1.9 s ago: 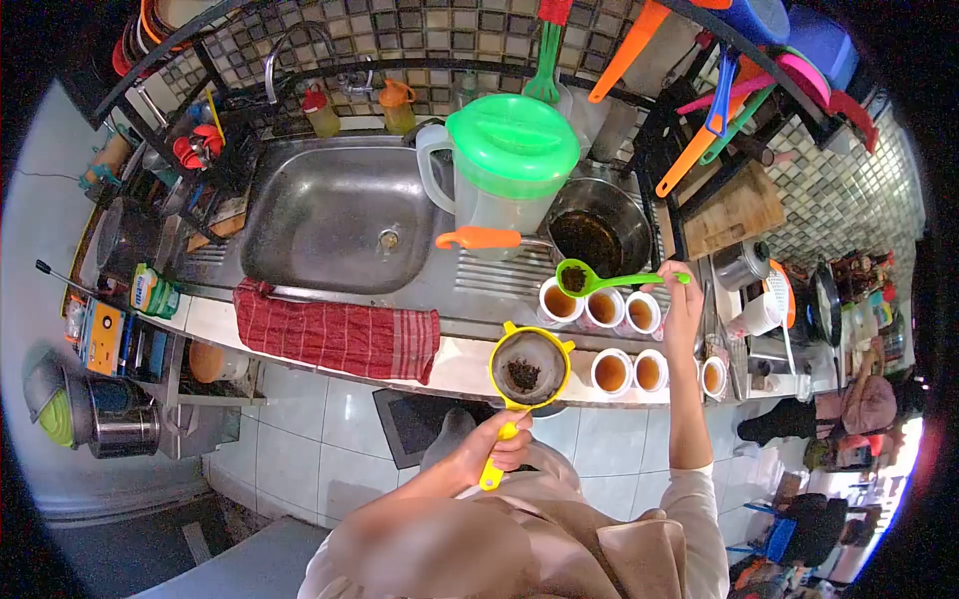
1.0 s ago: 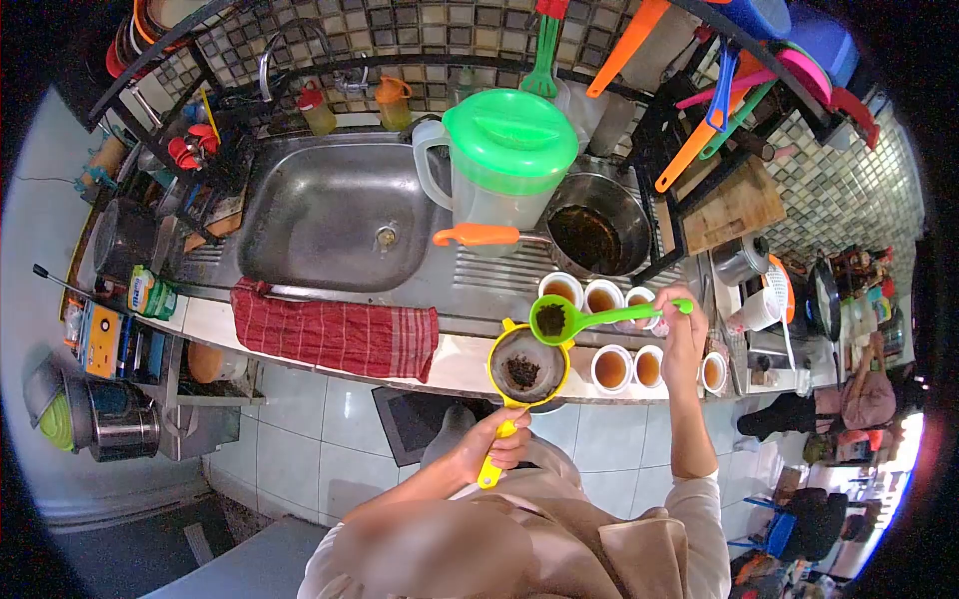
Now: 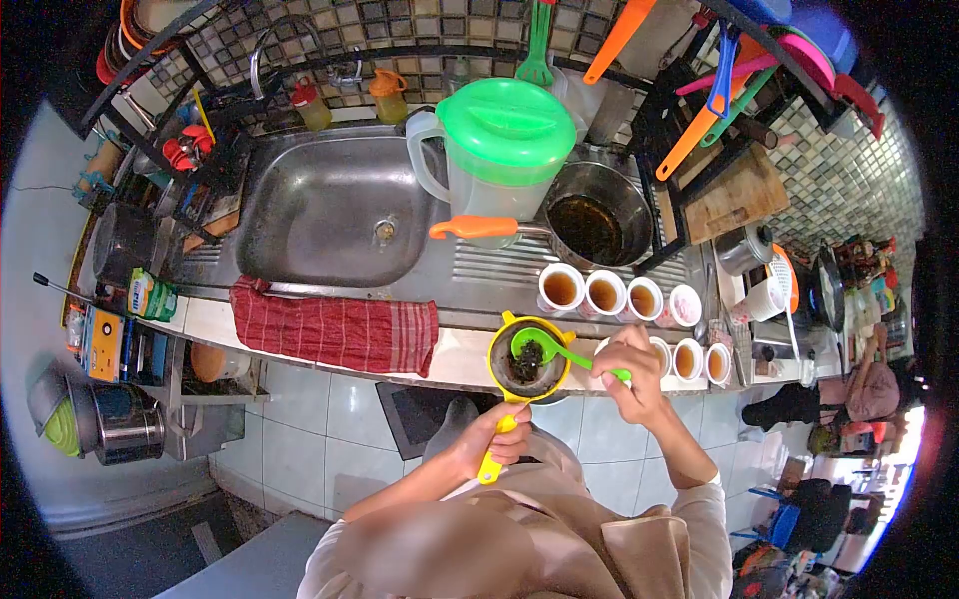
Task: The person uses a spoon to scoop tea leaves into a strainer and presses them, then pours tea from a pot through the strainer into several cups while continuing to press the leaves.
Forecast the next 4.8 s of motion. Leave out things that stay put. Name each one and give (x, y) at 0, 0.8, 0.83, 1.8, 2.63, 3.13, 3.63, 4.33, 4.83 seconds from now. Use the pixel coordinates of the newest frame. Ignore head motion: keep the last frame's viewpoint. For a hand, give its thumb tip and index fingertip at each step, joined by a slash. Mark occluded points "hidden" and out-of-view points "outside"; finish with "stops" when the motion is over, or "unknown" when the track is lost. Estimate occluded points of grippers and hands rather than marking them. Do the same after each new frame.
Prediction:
green plastic ladle: (554, 349) (552, 351) (548, 357) (565, 339) (609, 232) (609, 226) (607, 227) (615, 230) (620, 236)
right hand: (604, 377)/(600, 370) (584, 442)/(575, 430) (584, 442)/(575, 432) (632, 384)/(624, 376) (641, 227)/(639, 225) (653, 224)/(648, 222) (658, 223)/(652, 219) (673, 228)/(664, 225) (693, 231)/(683, 231)

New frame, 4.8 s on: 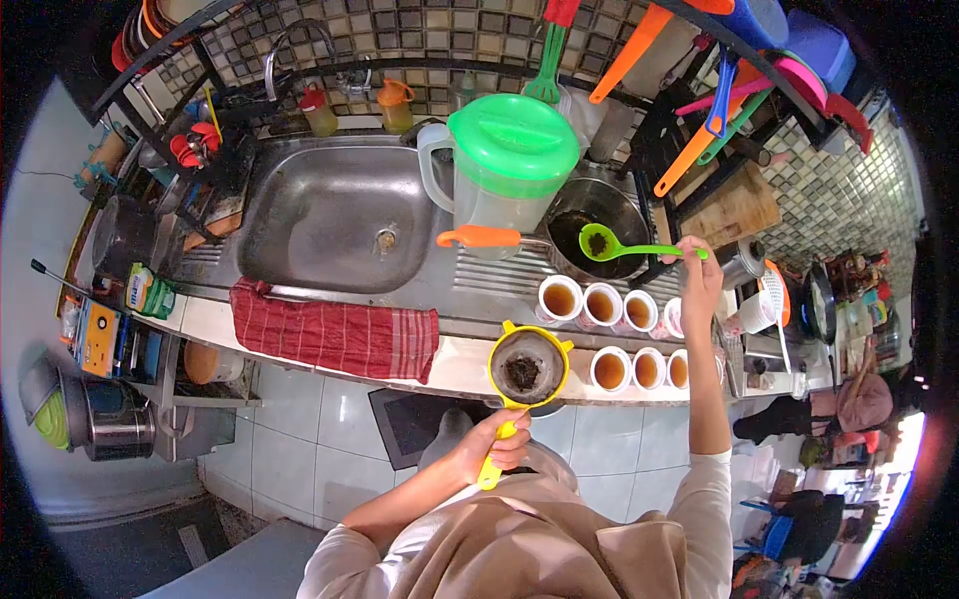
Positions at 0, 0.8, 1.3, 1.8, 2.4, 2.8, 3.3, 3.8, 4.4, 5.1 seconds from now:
green plastic ladle: (619, 249) (563, 346) (552, 361) (617, 253) (615, 257) (613, 254) (610, 255) (611, 249) (612, 271) (556, 353)
yellow mesh strainer: (524, 382) (522, 383) (522, 384) (525, 382) (529, 379) (547, 371) (541, 376) (536, 378) (528, 379) (525, 383)
right hand: (689, 244)/(679, 244) (645, 331)/(633, 334) (585, 436)/(579, 427) (669, 282)/(662, 276) (638, 265)/(637, 260) (638, 259)/(637, 252) (640, 256)/(637, 252) (658, 250)/(651, 246) (689, 273)/(678, 270) (610, 384)/(605, 377)

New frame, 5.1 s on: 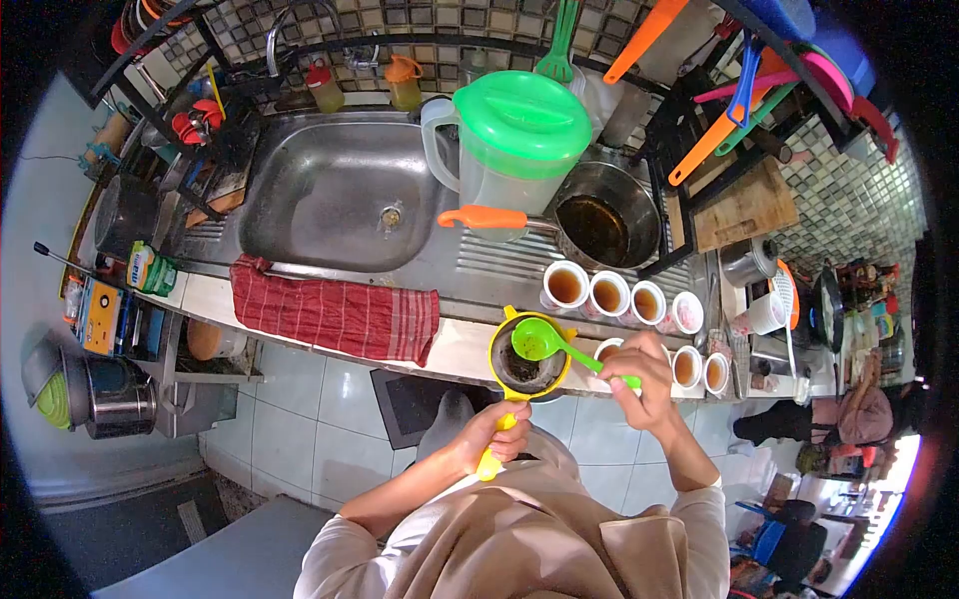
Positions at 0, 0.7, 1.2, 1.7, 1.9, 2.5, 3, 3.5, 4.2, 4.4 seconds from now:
green plastic ladle: (557, 344) (553, 350) (534, 352) (530, 350) (540, 348) (539, 361) (535, 365) (538, 355) (527, 349) (527, 349)
right hand: (612, 380)/(607, 373) (615, 351)/(603, 358) (597, 322)/(587, 355) (597, 347)/(587, 374) (631, 361)/(614, 382) (581, 428)/(587, 427) (581, 417)/(586, 419) (595, 327)/(592, 358) (552, 316)/(559, 348) (551, 319)/(559, 351)

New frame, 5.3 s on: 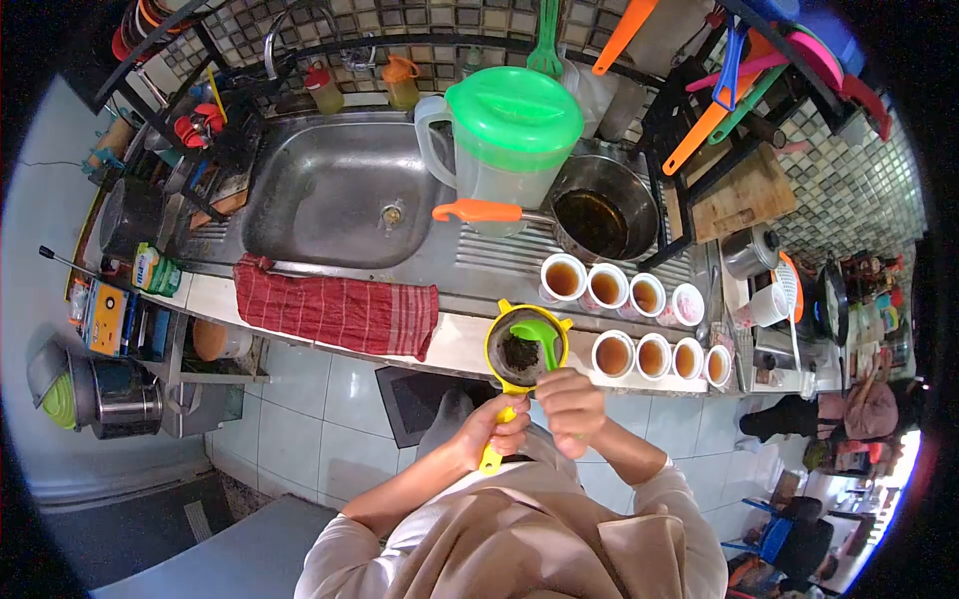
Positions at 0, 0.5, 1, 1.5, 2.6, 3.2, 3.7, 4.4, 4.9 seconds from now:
green plastic ladle: (544, 337) (535, 332) (530, 346) (542, 336) (536, 343) (539, 335) (528, 357) (529, 354) (524, 342)
left hand: (520, 395)/(512, 414) (516, 392)/(513, 415) (512, 396)/(518, 412) (511, 399)/(507, 418) (498, 407)/(495, 419) (518, 396)/(517, 414) stops
right hand: (564, 430)/(560, 421) (519, 437)/(506, 431) (525, 444)/(507, 441) (515, 435)/(514, 430) (459, 423)/(466, 413) (529, 413)/(534, 410) (567, 433)/(574, 434) (577, 412)/(574, 421) (542, 378)/(562, 390)

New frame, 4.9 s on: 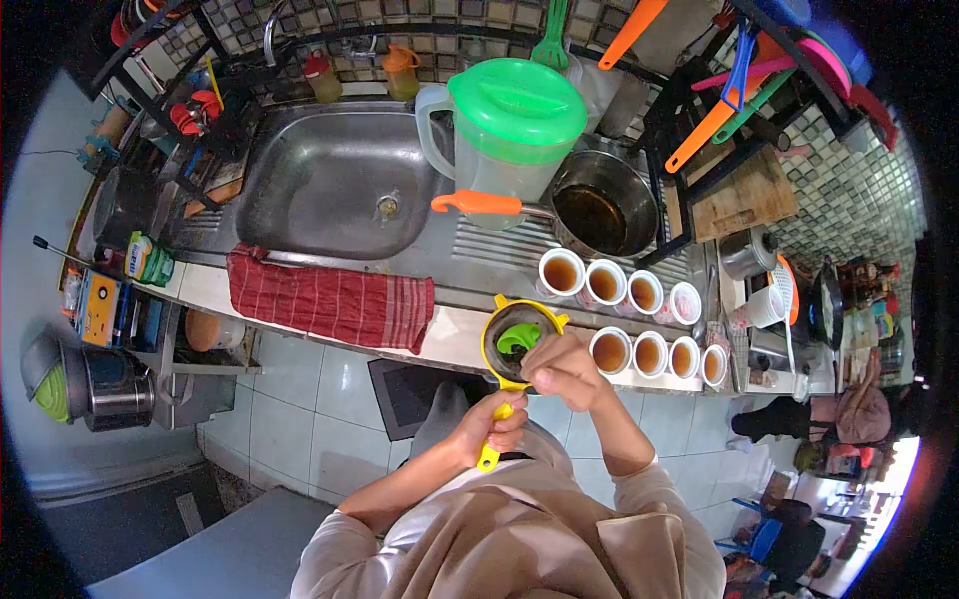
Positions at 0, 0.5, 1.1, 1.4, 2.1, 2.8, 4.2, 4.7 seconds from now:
green plastic ladle: (523, 337) (509, 332) (524, 334) (532, 329) (532, 354) (522, 350) (626, 235) (613, 228)
right hand: (541, 374)/(561, 386) (535, 327)/(557, 348) (580, 362)/(560, 383) (603, 383)/(587, 391) (590, 399)/(578, 414) (579, 376)/(574, 395) (653, 201)/(652, 206) (629, 233)/(627, 229)

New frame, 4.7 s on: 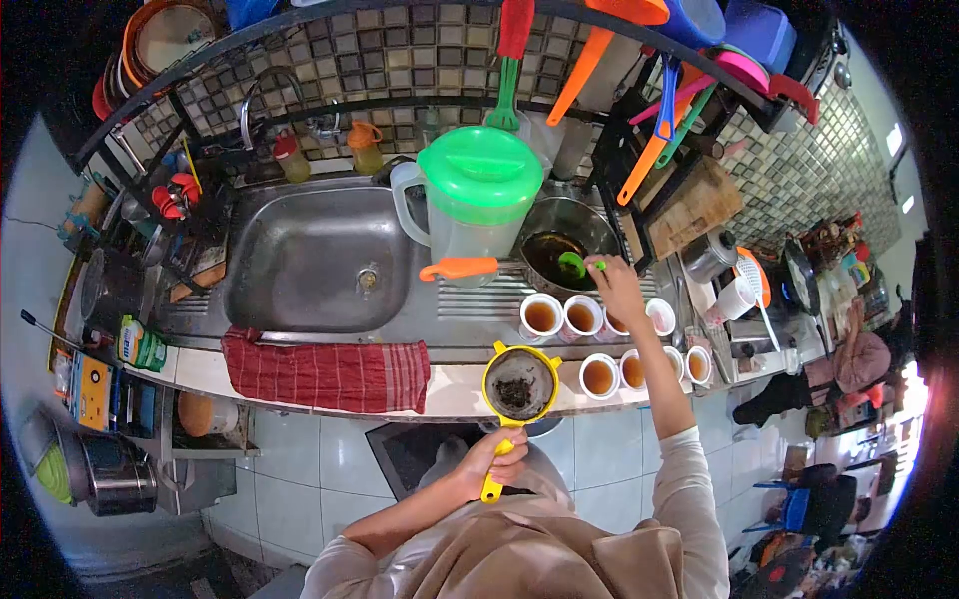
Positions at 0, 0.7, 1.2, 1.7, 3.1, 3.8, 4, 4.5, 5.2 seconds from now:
green plastic ladle: (580, 265) (587, 258) (581, 254) (587, 262) (544, 382) (540, 380) (529, 383) (525, 375) (523, 390)
yellow mesh strainer: (517, 398) (543, 390) (532, 405) (522, 400) stops
left hand: (519, 428)/(513, 445) (554, 424)/(545, 446) (544, 433)/(541, 452) (529, 430)/(525, 447) (525, 429)/(520, 446) stops
right hand: (595, 266)/(593, 263) (607, 277)/(601, 269) (600, 260)/(596, 253) (611, 262)/(608, 257) (587, 413)/(581, 403) (584, 398)/(586, 399) (566, 403)/(569, 405) (554, 376)/(553, 379) (559, 398)/(571, 403)

